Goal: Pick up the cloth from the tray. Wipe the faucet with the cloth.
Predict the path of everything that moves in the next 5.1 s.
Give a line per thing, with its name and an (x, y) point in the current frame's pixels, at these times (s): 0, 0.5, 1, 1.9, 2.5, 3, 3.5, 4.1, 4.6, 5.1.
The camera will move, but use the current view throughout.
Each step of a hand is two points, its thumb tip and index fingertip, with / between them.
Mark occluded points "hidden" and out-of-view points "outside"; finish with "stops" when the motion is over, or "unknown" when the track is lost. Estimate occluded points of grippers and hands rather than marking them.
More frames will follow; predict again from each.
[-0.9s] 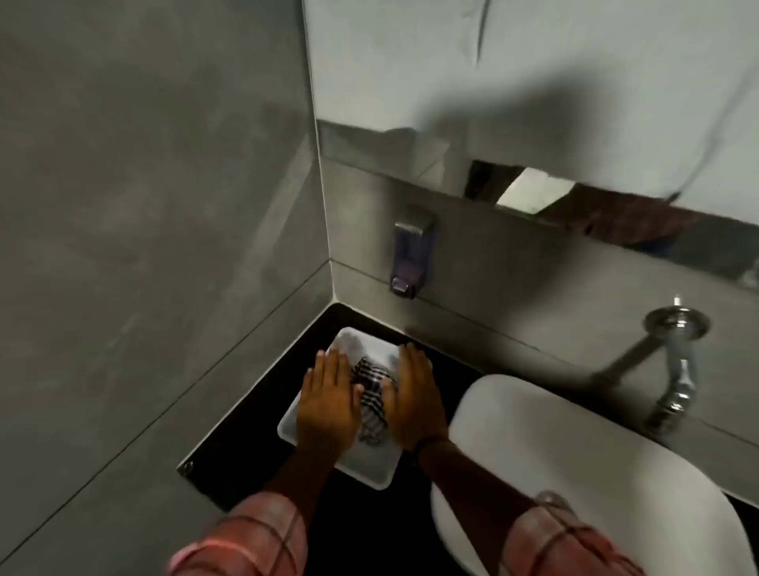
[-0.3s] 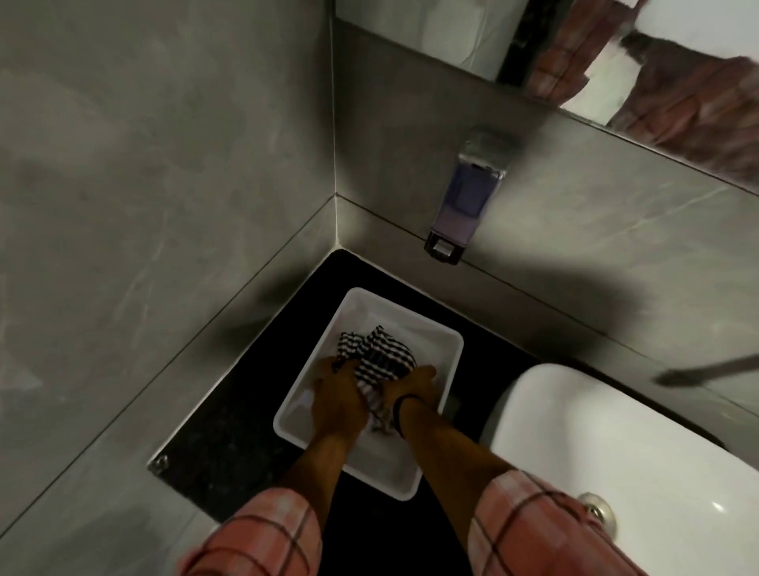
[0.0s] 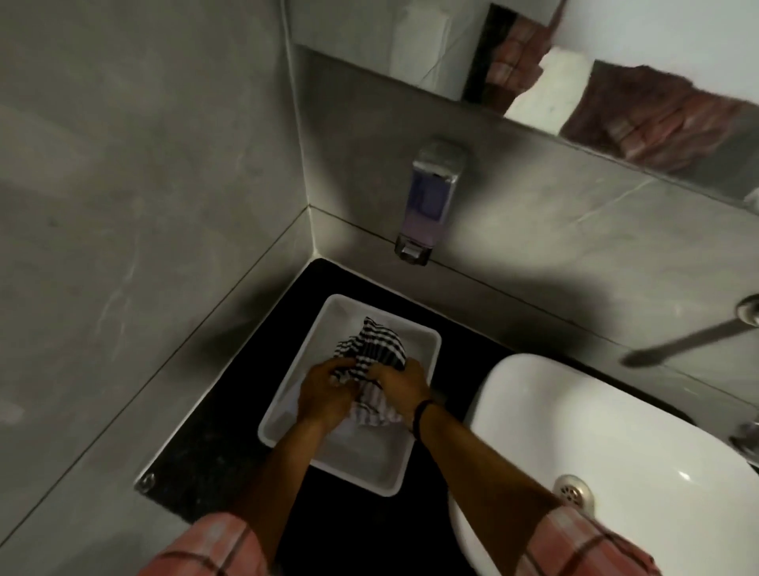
black and white checkered cloth: (372, 366) outside outside (758, 359) outside (734, 318) outside (727, 340) outside outside
left hand: (356, 379)/(359, 364) (511, 429)/(486, 369) (515, 418)/(485, 367) (521, 412)/(478, 366) (524, 411)/(480, 364) (516, 416)/(483, 368) (522, 412)/(479, 363) (512, 413)/(479, 365) (532, 416)/(486, 363) (527, 414)/(484, 366)
right hand: (367, 370)/(368, 365) outside outside outside (748, 340)/outside (724, 377)/(730, 356) outside outside/(728, 318) outside outside

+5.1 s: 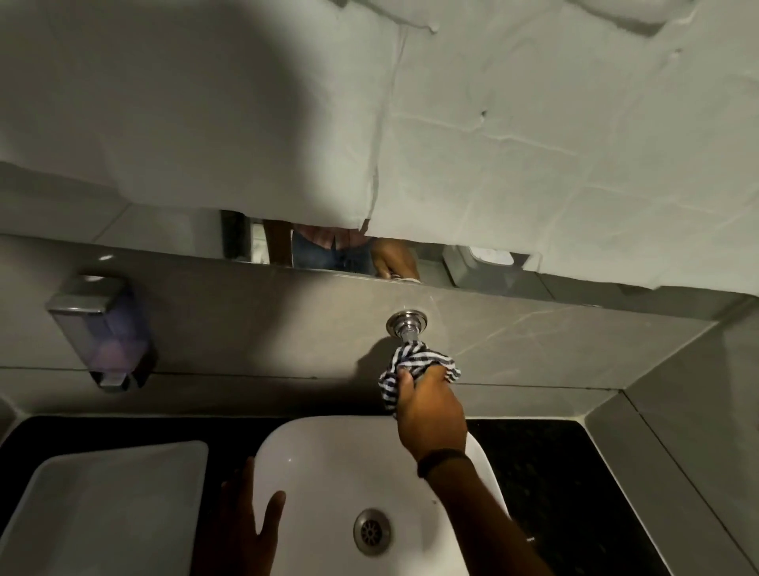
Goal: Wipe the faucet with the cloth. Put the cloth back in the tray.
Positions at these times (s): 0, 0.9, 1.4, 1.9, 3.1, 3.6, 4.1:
black and white checkered cloth: (415, 368) (414, 364) (413, 399) (415, 377) (345, 560) outside (93, 548)
left hand: (279, 488)/(244, 458) (276, 489)/(244, 460) (277, 492)/(244, 462) (276, 491)/(245, 459) (261, 502)/(261, 514) outside (47, 573)/(66, 528)
right hand: (403, 369)/(418, 382) (412, 358)/(413, 365) (415, 409)/(416, 403) (414, 377)/(419, 375) (414, 505)/(348, 498) (249, 504)/(157, 575) (133, 541)/(132, 522)

